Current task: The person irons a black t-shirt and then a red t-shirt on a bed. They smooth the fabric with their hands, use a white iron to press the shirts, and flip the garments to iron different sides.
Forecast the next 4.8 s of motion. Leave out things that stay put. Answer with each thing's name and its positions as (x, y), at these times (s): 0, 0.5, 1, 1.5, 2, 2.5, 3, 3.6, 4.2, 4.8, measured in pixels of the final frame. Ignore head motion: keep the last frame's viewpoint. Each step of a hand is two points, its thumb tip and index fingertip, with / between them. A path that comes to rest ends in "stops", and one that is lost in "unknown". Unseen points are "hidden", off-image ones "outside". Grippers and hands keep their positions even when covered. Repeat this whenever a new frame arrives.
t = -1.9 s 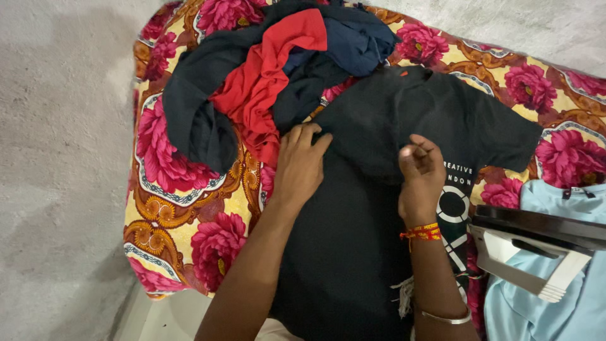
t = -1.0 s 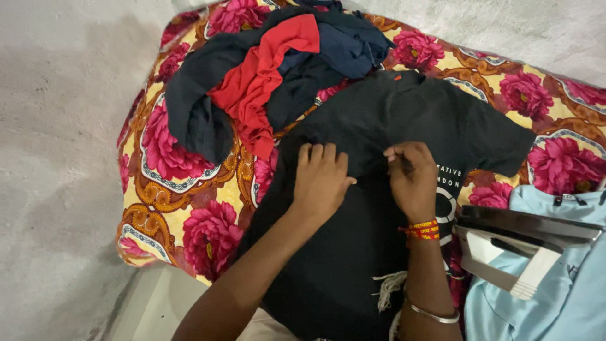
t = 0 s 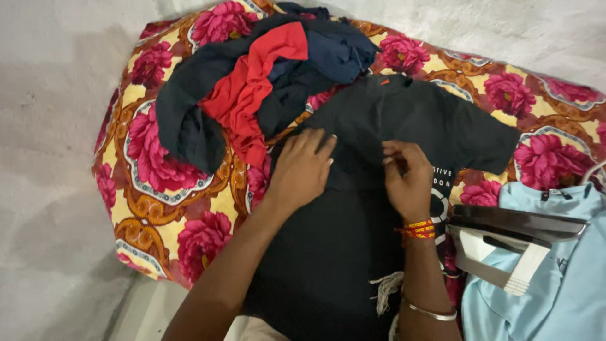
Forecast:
white clothes iron: (508, 240) (508, 240) (508, 240) (508, 240) (508, 240) (508, 240) (516, 208) (343, 132) (358, 134) (376, 115)
left hand: (329, 163)/(331, 137) (325, 164)/(323, 130) (340, 164)/(343, 139) (407, 168)/(407, 138) (403, 172)/(406, 141) (407, 196)/(415, 155) (362, 173)/(357, 137) (321, 154)/(300, 122) stops
right hand: (390, 157)/(385, 146) (356, 110)/(365, 82) (411, 135)/(436, 113) (445, 146)/(477, 142) (428, 141)/(449, 123) (435, 205)/(445, 185) (491, 239)/(525, 237) (355, 121)/(347, 78) (361, 117)/(365, 100) (379, 91)/(378, 73)

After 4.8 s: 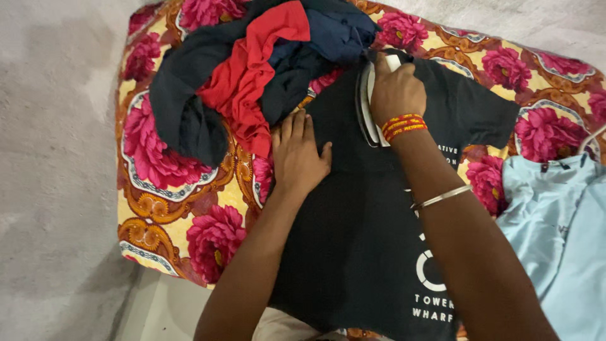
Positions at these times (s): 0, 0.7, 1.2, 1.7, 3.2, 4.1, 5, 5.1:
white clothes iron: (381, 102) (361, 145) (348, 145) (356, 157) (363, 176) (356, 173) (358, 127) (366, 124)
left hand: (328, 145)/(306, 115) (331, 159)/(306, 115) (332, 168)/(296, 100) (330, 165)/(300, 104) (324, 153)/(310, 118) (323, 144)/(302, 116) (334, 159)/(316, 117) (333, 162)/(316, 120)
right hand: (384, 76)/(383, 57) (358, 119)/(351, 94) (346, 126)/(336, 100) (354, 135)/(346, 111) (363, 145)/(367, 128) (353, 148)/(355, 131) (356, 100)/(362, 85) (361, 101)/(370, 84)

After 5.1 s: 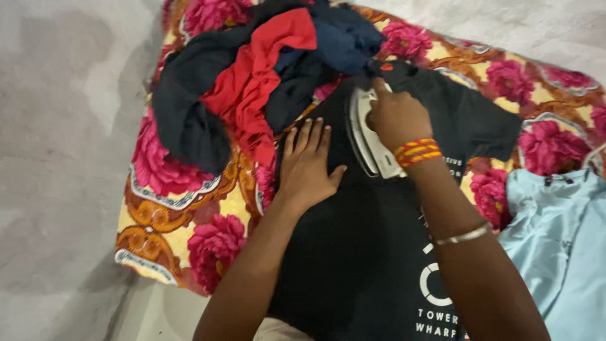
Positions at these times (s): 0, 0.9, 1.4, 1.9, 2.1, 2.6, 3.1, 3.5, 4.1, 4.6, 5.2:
white clothes iron: (375, 133) (375, 176) (382, 178) (388, 102) (388, 92) (382, 123) (373, 130) (374, 148) (373, 135) (371, 145) (368, 155)
left hand: (341, 170)/(324, 127) (334, 171)/(328, 129) (349, 133)/(342, 108) (352, 137)/(347, 107) (351, 137)/(346, 109) (345, 137)/(342, 110) (338, 140)/(338, 109) (333, 143)/(341, 112) (335, 165)/(325, 129) (327, 166)/(324, 130) (323, 161)/(322, 128)
right hand: (370, 109)/(378, 92) (370, 147)/(379, 129) (384, 176)/(396, 129) (394, 90)/(402, 54) (394, 74)/(404, 44) (386, 108)/(395, 75) (377, 113)/(388, 80) (380, 132)/(389, 97) (375, 119)/(387, 84) (372, 126)/(381, 93) (371, 134)/(380, 99)

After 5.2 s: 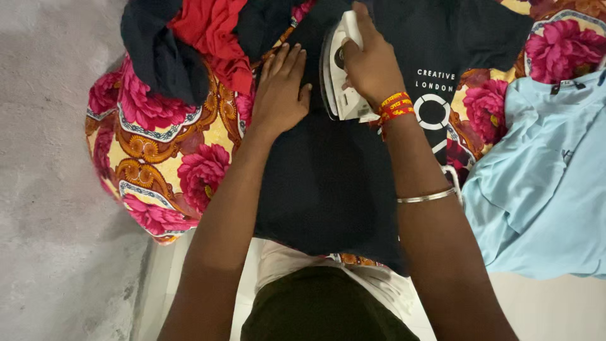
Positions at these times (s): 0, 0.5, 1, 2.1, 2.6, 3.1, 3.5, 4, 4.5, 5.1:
white clothes iron: (347, 69) (353, 52) (334, 71) (373, 104) (373, 80) (359, 75) (342, 74) (334, 69) (331, 71) (329, 82)
left hand: (306, 86)/(301, 48) (307, 89)/(299, 51) (296, 90)/(296, 54) (300, 81)/(297, 52) (308, 88)/(296, 50) (306, 90)/(301, 55) (305, 90)/(298, 55) (305, 91)/(298, 53) (301, 90)/(295, 53) (281, 86)/(279, 36)
right hand: (347, 42)/outside (352, 27)/outside (330, 45)/(336, 4) (375, 86)/(386, 41) (375, 55)/(388, 5) (356, 53)/(368, 8) (334, 51)/(343, 9) (329, 47)/(336, 4) (323, 48)/(329, 7) (322, 61)/(326, 20)

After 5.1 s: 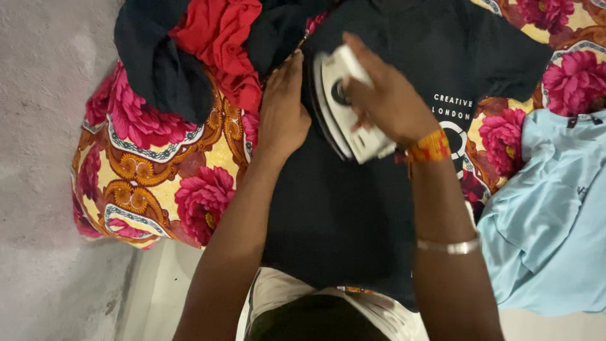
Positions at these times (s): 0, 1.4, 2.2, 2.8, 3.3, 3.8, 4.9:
white clothes iron: (348, 104) (551, 147) (536, 129) outside outside outside (578, 149)
left hand: (293, 101)/(295, 50) (403, 129)/(412, 94) (417, 134)/(420, 108) (421, 137)/(426, 107) (478, 176)/(467, 142) (452, 212)/(455, 208) (458, 175)/(477, 165)
right hand: (344, 84)/(349, 40) (455, 180)/(485, 161) (437, 165)/(453, 153) (538, 183)/(565, 183) (529, 167)/(564, 157) (514, 161)/(534, 150) (489, 172)/(516, 160)

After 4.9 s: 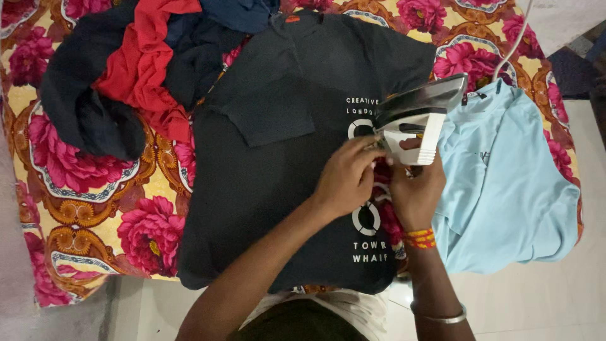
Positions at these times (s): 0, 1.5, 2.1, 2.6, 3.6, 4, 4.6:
left hand: (370, 166)/(383, 155) (343, 111)/(336, 102) (337, 105)/(335, 92) (328, 103)/(328, 97) (298, 64)/(290, 43) (326, 87)/(321, 65) (314, 95)/(310, 76)
right hand: (394, 158)/(410, 144) outside (418, 97)/(410, 71) (339, 113)/(346, 85) (334, 114)/(327, 98) (331, 125)/(323, 107) (323, 114)/(325, 100)

